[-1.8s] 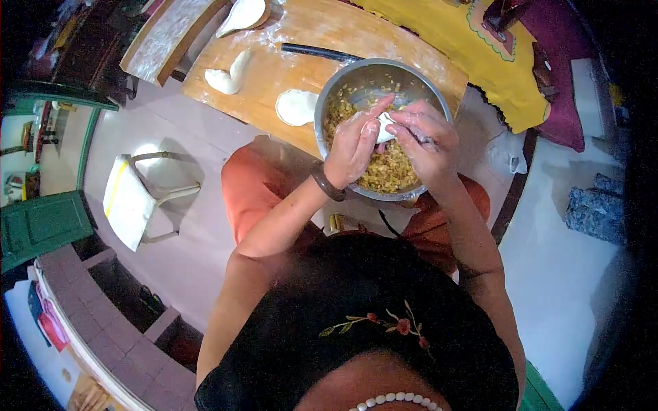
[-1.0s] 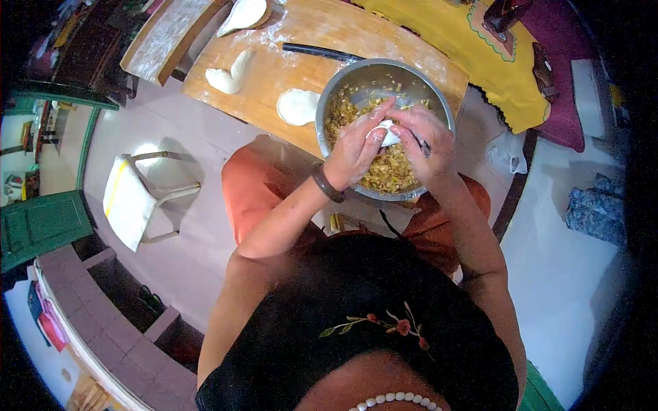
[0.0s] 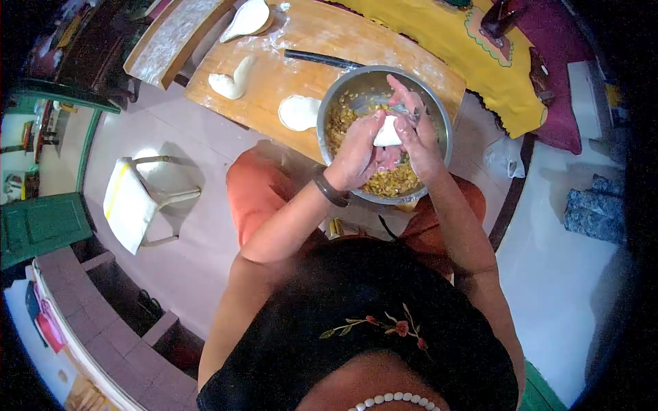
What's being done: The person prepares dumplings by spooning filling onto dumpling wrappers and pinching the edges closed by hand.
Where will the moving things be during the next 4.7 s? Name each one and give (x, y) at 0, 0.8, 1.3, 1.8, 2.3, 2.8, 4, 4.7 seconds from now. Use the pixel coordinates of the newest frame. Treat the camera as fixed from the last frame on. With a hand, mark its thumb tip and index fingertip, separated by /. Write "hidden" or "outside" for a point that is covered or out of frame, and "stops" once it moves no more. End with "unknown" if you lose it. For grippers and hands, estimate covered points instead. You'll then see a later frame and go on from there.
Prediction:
small pleated white dumpling: (388, 133) (392, 128) (377, 113) (369, 99) (371, 100) (371, 91) (298, 62) (277, 41)
long metal spoon: (405, 111) (403, 92) (401, 81) (406, 92) (411, 97) hidden (408, 93) (398, 86)
left hand: (378, 109)/(403, 124) (397, 98)/(400, 107) (357, 72)/(396, 95) (346, 63)/(388, 79) (364, 70)/(380, 79) (384, 92)/(382, 70) (295, 40)/(308, 45) (273, 33)/(273, 29)
right hand: (397, 117)/(395, 79) (396, 83)/(370, 66) (388, 79)/(366, 55) (392, 81)/(383, 73) (384, 87)/(383, 88) (401, 77)/(399, 58) (416, 74)/(401, 64) (413, 71)/(394, 69)

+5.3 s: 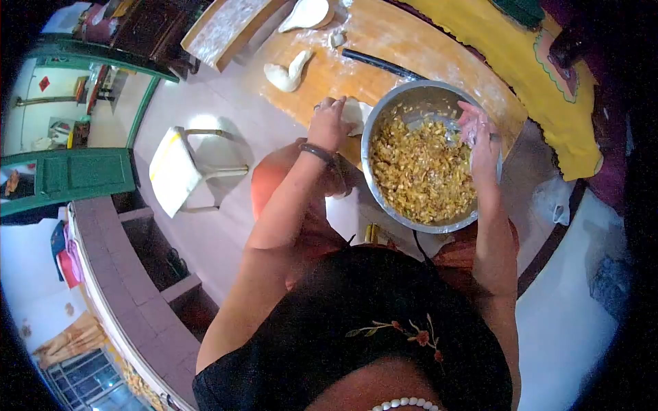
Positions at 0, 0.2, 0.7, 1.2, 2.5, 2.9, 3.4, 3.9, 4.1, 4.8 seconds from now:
round white dumpling wrapper: (355, 116) (356, 116) (363, 112) (347, 106) (350, 224) (408, 235) (410, 226) (424, 216) (429, 195) (437, 195)
long metal spoon: (452, 125) (454, 129) (456, 125) (461, 137) (494, 189) (504, 202) (493, 206) (502, 201) (506, 210) (455, 246)
left hand: (349, 123)/(345, 101) (349, 124)/(345, 105) (357, 105)/(354, 101) (355, 96)/(348, 97) (344, 194)/(357, 188) (401, 198)/(408, 192) (400, 192)/(407, 186) (415, 179)/(424, 169) (414, 160)/(427, 159) (422, 161)/(440, 165)
right hand: (483, 115)/(462, 107) (482, 114)/(460, 108) (478, 113)/(459, 108) (482, 120)/(473, 110) (501, 200)/(499, 192) (521, 208)/(510, 201) (506, 211)/(495, 207) (521, 206)/(508, 198) (525, 218)/(511, 207) (448, 265)/(453, 258)

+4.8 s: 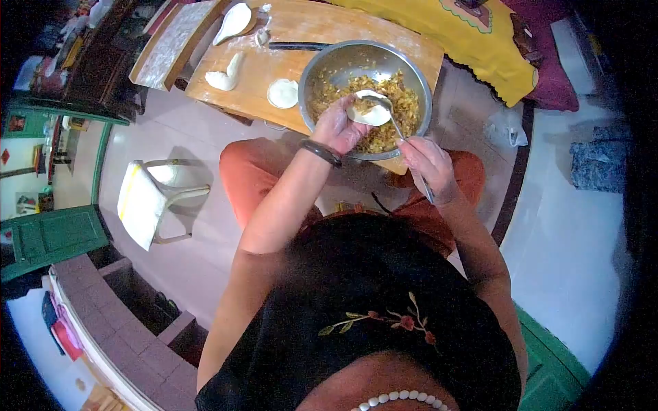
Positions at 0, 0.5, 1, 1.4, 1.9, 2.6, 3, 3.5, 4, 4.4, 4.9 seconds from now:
round white dumpling wrapper: (369, 108) (375, 114) (354, 108) (319, 117) (337, 127) (362, 120) (365, 115) (364, 113) (359, 109) (356, 103) (364, 107)
long metal spoon: (401, 137) (417, 127) (433, 123) (420, 134) (424, 129) (401, 132) (380, 145) (395, 139) (395, 138) (417, 125) (398, 122)
left hand: (351, 95)/(368, 95) (358, 97)/(376, 93) (334, 94)/(351, 97) (292, 109)/(311, 104) (317, 113)/(328, 112) (339, 110)/(353, 107) (345, 101)/(360, 99) (344, 103)/(358, 100) (343, 96)/(356, 95) (336, 92)/(351, 92) (344, 92)/(364, 89)
right hand: (405, 160)/(404, 145) (437, 127)/(422, 125) (450, 126)/(440, 123) (427, 140)/(423, 137) (445, 123)/(430, 126) (405, 143)/(403, 132) (381, 173)/(377, 154) (396, 162)/(394, 143) (402, 161)/(397, 144) (428, 145)/(424, 130) (416, 133)/(407, 125)

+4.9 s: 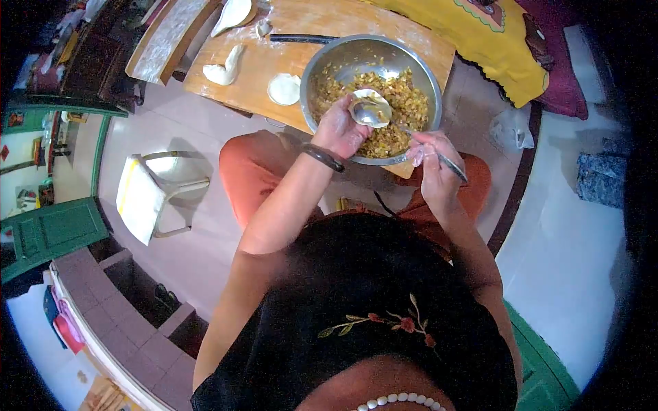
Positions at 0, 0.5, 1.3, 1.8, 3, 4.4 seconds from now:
round white dumpling wrapper: (371, 109) (373, 112) (375, 109) (337, 89) (357, 145) (376, 138)
long metal spoon: (408, 132) (426, 124) (423, 124) (396, 94) (394, 138) (428, 131)
left hand: (350, 93)/(371, 90) (357, 97)/(374, 91) (359, 89)/(374, 87) (304, 77)/(336, 70) (358, 141)/(370, 124) (356, 125)/(379, 115)
right hand: (426, 145)/(417, 136) (453, 135)/(437, 129) (444, 128)/(433, 124) (390, 106)/(390, 100) (371, 137)/(376, 125) (409, 122)/(398, 106)

